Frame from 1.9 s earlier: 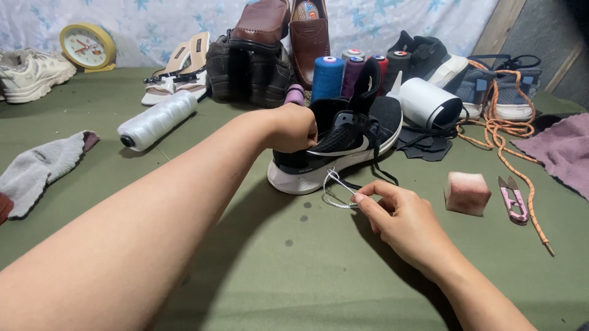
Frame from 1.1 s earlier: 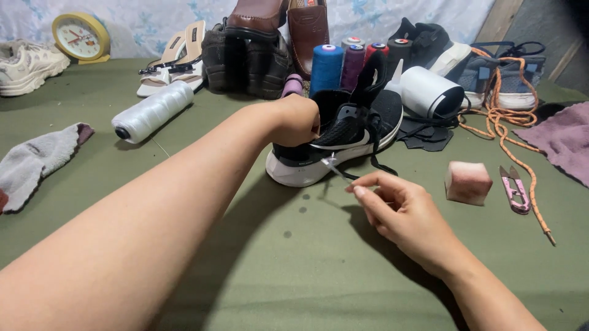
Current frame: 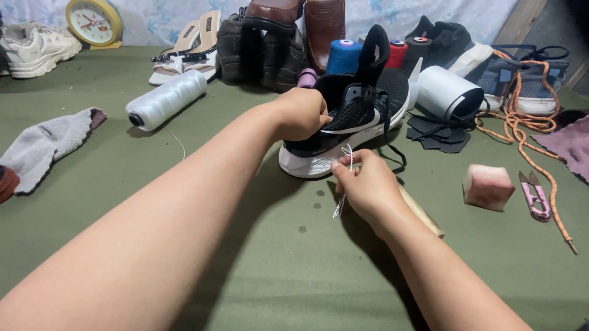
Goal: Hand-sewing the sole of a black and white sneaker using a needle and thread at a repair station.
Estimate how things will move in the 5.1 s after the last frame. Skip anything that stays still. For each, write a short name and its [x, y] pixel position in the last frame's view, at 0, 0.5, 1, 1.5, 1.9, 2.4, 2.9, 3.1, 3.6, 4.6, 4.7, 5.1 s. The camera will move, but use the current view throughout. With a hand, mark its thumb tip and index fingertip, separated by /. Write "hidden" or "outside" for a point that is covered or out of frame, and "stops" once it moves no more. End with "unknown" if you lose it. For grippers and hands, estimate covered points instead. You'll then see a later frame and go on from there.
black and white sneaker: [350, 120] [358, 124] [355, 138] [325, 141] stops
length of white stitching thread: [348, 170] [348, 183] [384, 142] hidden hidden hidden hidden hidden hidden hidden hidden hidden
left hand: [329, 118]/[323, 128] [334, 113]/[329, 126] [331, 124]/[339, 144] [301, 162]/[307, 174] [296, 174]/[294, 185] [292, 181]/[287, 188] [290, 157]/[280, 147] [304, 156]/[300, 152] [339, 163]/[340, 154] stops
right hand: [332, 168]/[339, 168] [363, 141]/[341, 150] [388, 113]/[370, 136] [354, 145]/[354, 151] [349, 161]/[350, 173] [350, 169]/[346, 176] [351, 164]/[352, 178] [353, 162]/[352, 176] [358, 160]/[357, 173] stops

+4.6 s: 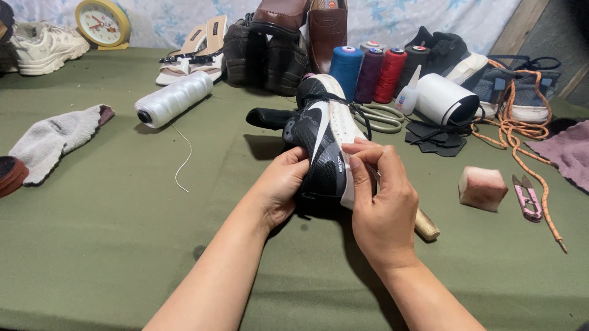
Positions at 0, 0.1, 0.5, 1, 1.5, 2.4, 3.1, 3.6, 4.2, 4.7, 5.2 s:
black and white sneaker: [324, 140] [323, 140] [323, 140] [323, 140] [331, 141] [387, 108] [378, 124] [362, 126] [373, 113] [364, 134] [287, 145]
length of white stitching thread: hidden hidden hidden hidden [368, 150] [377, 150] [370, 165] [349, 186] [306, 213] [345, 244] hidden
left hand: [334, 160]/[335, 150] [334, 161]/[335, 151] [335, 159]/[335, 150] [335, 159]/[335, 152] [312, 154]/[310, 161] [479, 185]/[471, 190] [338, 123]/[329, 130] [301, 123]/[298, 137] [257, 85]/[263, 82] [307, 162]/[314, 126] [319, 69]/[316, 72]
right hand: [355, 154]/[354, 166] [355, 155]/[354, 167] [354, 155]/[353, 167] [356, 152]/[355, 165] [433, 144]/[425, 142] [404, 150]/[369, 149] [409, 160]/[364, 158] [398, 159]/[353, 161] [420, 129]/[401, 108] [438, 125]/[406, 161] [416, 160]/[421, 147]

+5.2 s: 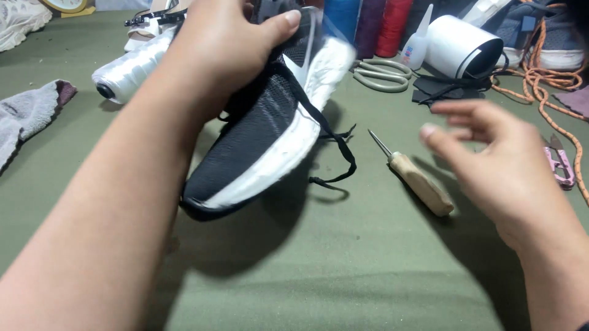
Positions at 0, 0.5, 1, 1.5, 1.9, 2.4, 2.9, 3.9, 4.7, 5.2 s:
black and white sneaker: [267, 120] [334, 121] [323, 121] [331, 119] [330, 112] [331, 111] [330, 106] [348, 116] [344, 116] [342, 116]
wooden-handled sewing awl: [419, 182] [422, 171] [425, 169] [428, 175] [430, 169] [427, 168] [551, 90] [450, 146] [439, 154] [437, 157]
left hand: [295, 16]/[294, 21] [327, 61]/[303, 67] [340, 98]/[315, 91] [321, 21]/[294, 23] [330, 50]/[286, 67] [322, 44]/[284, 72] [314, 38]/[279, 76] [362, 55]/[310, 81] [359, 60]/[300, 47] [359, 60]/[304, 62]
right hand: [423, 131]/[430, 113] [412, 168]/[407, 161] [425, 165]/[414, 160] [418, 177]/[414, 167] [420, 169]/[416, 163] [419, 163]/[417, 156] [536, 85]/[527, 89] [421, 134]/[408, 131] [417, 156]/[409, 133] [416, 163]/[411, 135]

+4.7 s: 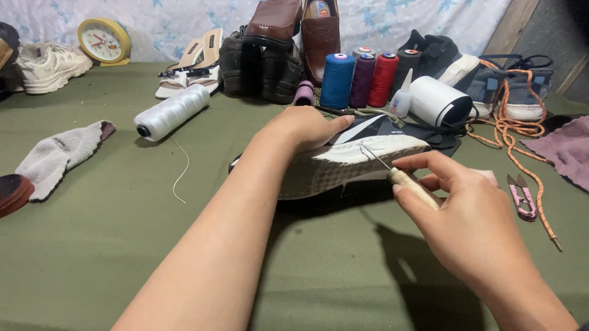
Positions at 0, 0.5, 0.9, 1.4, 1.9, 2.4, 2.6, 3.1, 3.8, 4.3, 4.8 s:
wooden-handled sewing awl: [412, 188] [411, 191] [402, 189] [424, 183] [400, 194] [388, 201] [390, 201] [385, 199] [375, 201] [374, 206] [399, 200]
left hand: [353, 117]/[307, 104] [353, 117]/[310, 115] [353, 116]/[312, 124] [329, 111]/[312, 124] [329, 112]/[312, 125] [332, 112]/[313, 120] [331, 113]/[313, 122] [330, 112]/[314, 126] [329, 112]/[315, 125] [313, 124]/[309, 131] [311, 133]/[313, 134]
right hand: [398, 190]/[392, 172] [398, 196]/[394, 174] [389, 190]/[384, 171] [409, 176]/[410, 165] [385, 188]/[381, 181] [373, 195]/[372, 178] [376, 197]/[373, 179] [372, 193]/[367, 181] [361, 195]/[364, 176] [360, 202]/[363, 178] [386, 203]/[385, 178]

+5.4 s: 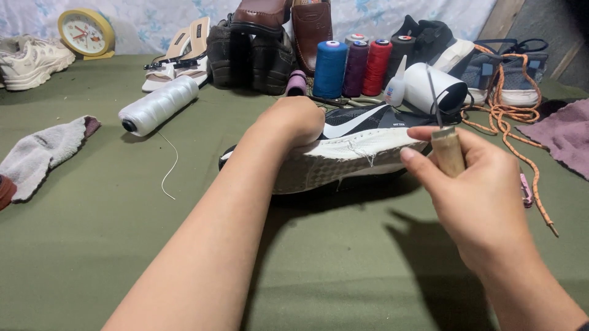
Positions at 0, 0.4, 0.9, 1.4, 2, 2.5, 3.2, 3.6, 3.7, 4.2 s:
black and white sneaker: [336, 150] [331, 153] [332, 149] [336, 150] [335, 150] [337, 149] [338, 152] [327, 152] [325, 154] [336, 150]
wooden-handled sewing awl: [447, 150] [391, 134] [426, 118] [385, 179] [380, 187] [384, 187] [449, 166] [376, 138] [370, 139] [439, 139]
left hand: [315, 110]/[304, 121] [316, 110]/[301, 105] [301, 139]/[303, 128] [306, 124]/[307, 115] [313, 114]/[302, 105] [319, 110]/[311, 121] [318, 111]/[311, 124] [320, 107]/[307, 122] [320, 107]/[306, 124] [325, 105]/[308, 115]
right hand: [406, 152]/[409, 135] [363, 148]/[372, 153] [399, 121]/[402, 122] [381, 171]/[365, 161] [380, 180]/[363, 168] [380, 179]/[364, 168] [447, 136]/[433, 123] [345, 148]/[356, 144] [343, 153]/[354, 148] [418, 130]/[425, 126]

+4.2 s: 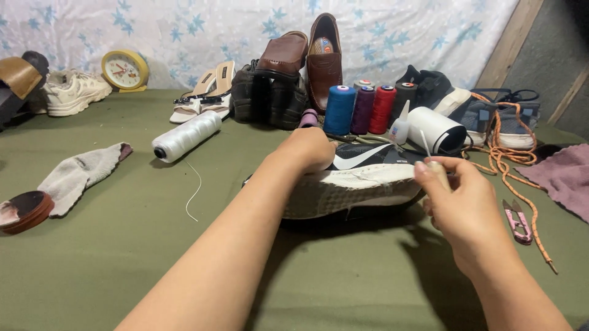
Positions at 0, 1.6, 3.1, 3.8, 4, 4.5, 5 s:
black and white sneaker: [345, 182] [330, 182] [330, 182] [336, 188] stops
wooden-handled sewing awl: [437, 177] [448, 223] [448, 223] [414, 219] [432, 217] [395, 221] [385, 220]
left hand: [336, 141]/[319, 149] [304, 103]/[294, 93] [314, 81]/[299, 104] [331, 139]/[304, 146] [325, 140]/[301, 153] [332, 143]/[299, 146] [334, 144]/[302, 148]

